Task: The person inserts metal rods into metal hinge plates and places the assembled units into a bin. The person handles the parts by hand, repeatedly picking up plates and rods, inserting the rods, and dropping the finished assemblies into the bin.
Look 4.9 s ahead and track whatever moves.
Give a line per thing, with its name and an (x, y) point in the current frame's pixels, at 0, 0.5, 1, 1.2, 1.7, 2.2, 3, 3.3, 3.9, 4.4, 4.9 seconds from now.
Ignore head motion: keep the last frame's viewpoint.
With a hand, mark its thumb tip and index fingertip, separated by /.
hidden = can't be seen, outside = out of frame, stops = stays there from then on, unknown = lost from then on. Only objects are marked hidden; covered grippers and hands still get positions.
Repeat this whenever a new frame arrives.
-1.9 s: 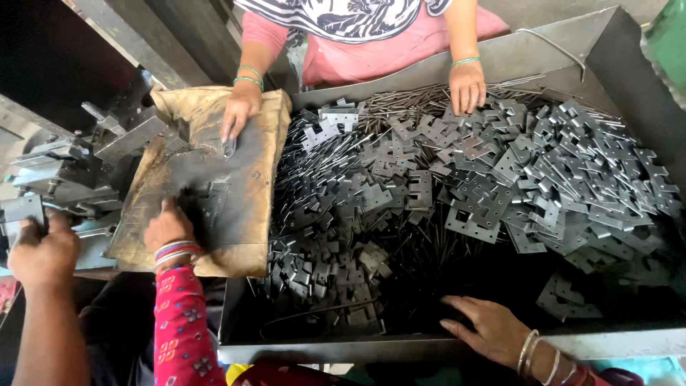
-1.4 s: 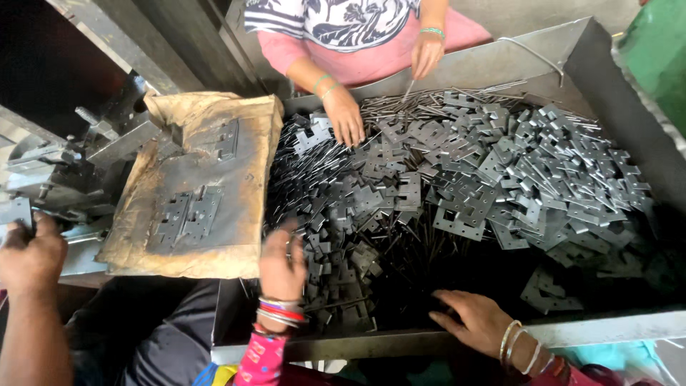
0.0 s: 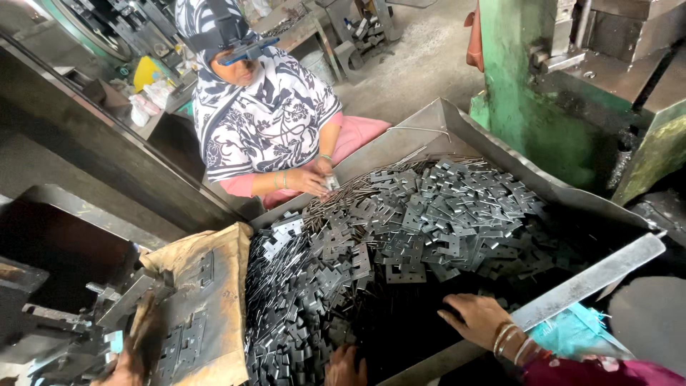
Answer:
notched metal hinge plate: hidden hidden hidden hidden hidden hidden hidden hidden hidden (420, 250) (440, 274)
left hand: (363, 364)/(354, 348) outside/(355, 369) outside outside outside (196, 362)/(202, 338) outside (225, 304)/(232, 293) (207, 286)/(213, 281) (136, 306)/(125, 335) (346, 371)/(333, 371)
right hand: (442, 314)/(445, 301) (435, 312)/(446, 306) (427, 323)/(442, 322) (421, 318)/(436, 312) (461, 303)/(461, 285) (568, 118)/(583, 97) (392, 279)/(379, 238) (409, 236)/(407, 209) (423, 273)/(413, 256) (421, 266)/(414, 258) (436, 277)/(433, 268)

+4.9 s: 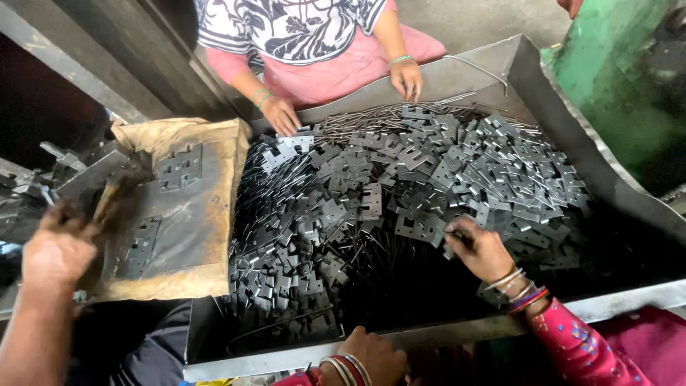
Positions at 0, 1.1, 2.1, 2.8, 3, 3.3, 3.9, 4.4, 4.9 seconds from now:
notched metal hinge plate: (454, 240) (434, 251) (430, 256) (436, 248) (437, 245) (441, 245) (447, 241) (456, 250) (494, 201)
notched metal hinge plate: hidden hidden hidden hidden hidden hidden hidden (355, 198) (359, 250)
left hand: (331, 311)/(315, 304) (174, 191)/(176, 190) (173, 188)/(180, 186) outside/(408, 376) outside outside (374, 257)/(372, 245) (372, 226)/(372, 200) (367, 267)/(366, 246)
right hand: (449, 242)/(448, 232) (448, 264)/(441, 249) (444, 268)/(438, 253) (448, 259)/(441, 242) (452, 257)/(444, 239) (454, 259)/(446, 240) (464, 257)/(456, 239) (473, 265)/(463, 244) (486, 204)/(470, 198)

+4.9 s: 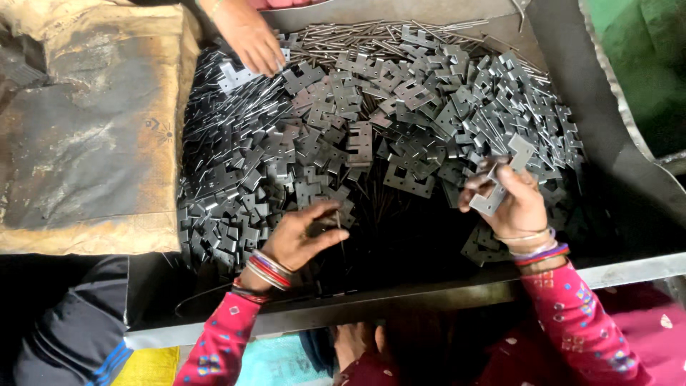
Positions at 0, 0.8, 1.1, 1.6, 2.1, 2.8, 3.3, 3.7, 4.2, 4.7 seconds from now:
notched metal hinge plate: (502, 175) (460, 171) (417, 222) (359, 215) (74, 130) (90, 177) (90, 177) hidden hidden hidden
notched metal hinge plate: (330, 212) (309, 214) (330, 209) (356, 221) (72, 135) (73, 177) (73, 177) hidden hidden hidden
notched metal hinge plate: (360, 144) (360, 144) (360, 144) (360, 144) (357, 145) (388, 148) (373, 222) (443, 140) (333, 205) (71, 162)
notched metal hinge plate: hidden hidden hidden hidden hidden (324, 195) (312, 199) (289, 206) (325, 209) (67, 167)
thin metal rod: hidden (437, 184) (401, 214) (360, 196) hidden hidden hidden hidden hidden hidden
thin metal rod: hidden hidden hidden hidden hidden hidden hidden (411, 180) (355, 209) hidden
left hand: (340, 235)/(339, 207) (304, 209)/(313, 213) (312, 214)/(321, 215) (360, 241)/(352, 219) (86, 172)/(76, 158) (347, 220)/(348, 205) (293, 191)/(295, 197) (281, 194)/(283, 193) (325, 222)/(321, 204) (86, 173)/(58, 159)
right hand: (490, 177)/(473, 165) (444, 160)/(440, 157) (398, 216)/(393, 221) (361, 215)/(360, 208) (372, 170)/(362, 154) (427, 151)/(422, 141) (386, 220)/(381, 217) (424, 153)/(423, 153) (353, 219)/(356, 198) (400, 193)/(404, 186)

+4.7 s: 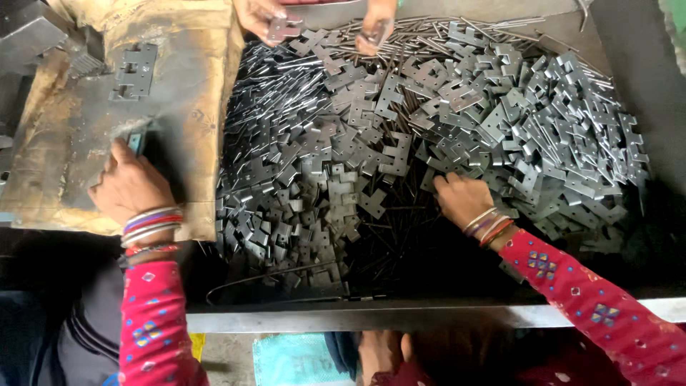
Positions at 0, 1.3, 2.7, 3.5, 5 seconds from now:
notched metal hinge plate: (135, 143) (143, 165) hidden hidden hidden
notched metal hinge plate: (131, 147) (127, 166) hidden hidden hidden
notched metal hinge plate: (439, 177) (462, 178) (143, 161) (143, 161) hidden
notched metal hinge plate: hidden (297, 179) (128, 163) (128, 163) hidden
notched metal hinge plate: hidden hidden (428, 138) (398, 199) (241, 133)
notched metal hinge plate: hidden hidden (320, 187) (322, 187) (237, 137)
left hand: (145, 154)/(123, 139) (289, 170)/(299, 173) (338, 207)/(337, 194) (333, 189)/(321, 174) (229, 175)/(224, 142)
right hand: (439, 195)/(444, 188) (447, 170)/(436, 169) (458, 143)/(449, 134) (394, 212)/(396, 204) (481, 154)/(479, 148)

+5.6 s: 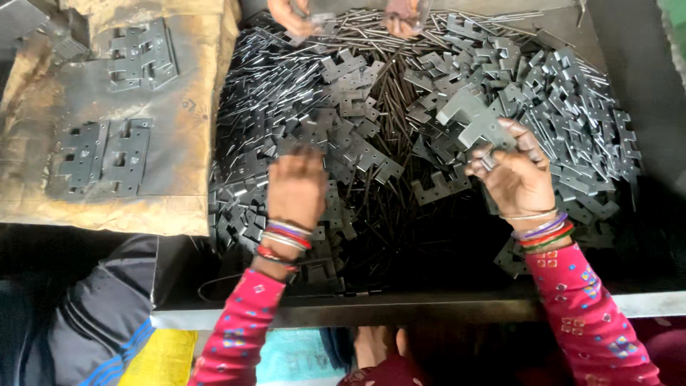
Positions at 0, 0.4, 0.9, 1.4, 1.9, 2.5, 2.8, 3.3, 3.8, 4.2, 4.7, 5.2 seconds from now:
notched metal hinge plate: (475, 118) (452, 161) (388, 195) (440, 182) (368, 194) (36, 129) (67, 151) (72, 168) (72, 168) (72, 168) hidden hidden
notched metal hinge plate: hidden (371, 154) (354, 180) (371, 187) (363, 197) (31, 134) (57, 160) (61, 169) (61, 169) (61, 169) hidden hidden
notched metal hinge plate: (441, 188) (441, 188) (441, 188) (441, 188) (441, 188) (437, 187) (439, 180) (503, 130) (397, 208) (478, 160) (384, 198) (106, 147)
notched metal hinge plate: hidden hidden hidden hidden hidden hidden hidden (332, 196) (356, 191) (339, 205) (374, 201) (99, 151)
left hand: (318, 175)/(312, 156) (386, 176)/(392, 161) (349, 188)/(339, 181) (375, 189)/(364, 173) (354, 211)/(351, 189) (54, 143)/(40, 147) (110, 127)/(85, 117) (345, 218)/(343, 202) (331, 197)/(333, 183) (309, 192)/(319, 186) (366, 215)/(366, 194) (127, 153)/(107, 137)
right hand: (503, 153)/(494, 130) (466, 170)/(458, 163) (389, 208)/(393, 194) (422, 166)/(409, 171) (441, 183)/(440, 173) (428, 208)/(424, 180) (430, 205)/(429, 184) (512, 143)/(509, 130) (397, 213)/(401, 205) (459, 149)/(449, 146) (382, 207)/(379, 194) (449, 174)/(456, 165)

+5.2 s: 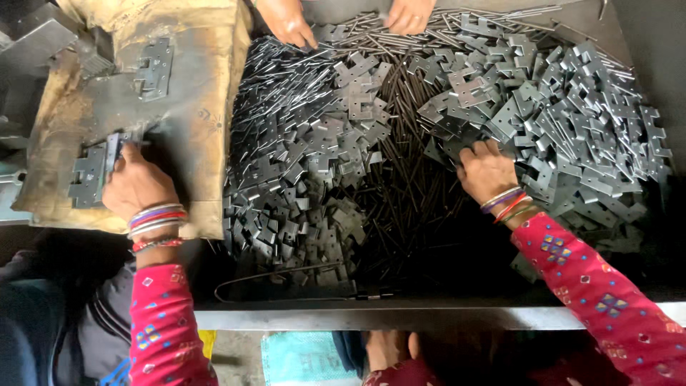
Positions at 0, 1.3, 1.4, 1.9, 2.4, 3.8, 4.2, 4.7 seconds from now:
notched metal hinge plate: (120, 150) (157, 150) (157, 150) (157, 150) (157, 150) hidden hidden hidden
notched metal hinge plate: (114, 154) (145, 152) (145, 152) (145, 152) (145, 152) hidden hidden hidden
notched metal hinge plate: (467, 145) (397, 213) (403, 203) (443, 187) (365, 204) (179, 110) (158, 146) (158, 146)
notched metal hinge plate: hidden (366, 227) (381, 228) (348, 215) (353, 204) (175, 115) (146, 144) (146, 144)
notched metal hinge plate: hidden (484, 146) (484, 146) (484, 146) (484, 146) (476, 142) (475, 113) (431, 171)
left hand: (142, 155)/(124, 140) (370, 244)/(375, 219) (385, 246)/(387, 219) (335, 197)/(348, 194) (347, 211)/(348, 200) (182, 150)/(165, 112) (243, 148)/(218, 124) (365, 219)/(367, 211)
right hand: (458, 170)/(465, 160) (405, 229)/(412, 216) (410, 223)/(417, 208) (434, 174)/(420, 175) (416, 186)/(432, 179) (510, 137)/(506, 131) (515, 134)/(507, 111) (422, 178)/(430, 172)

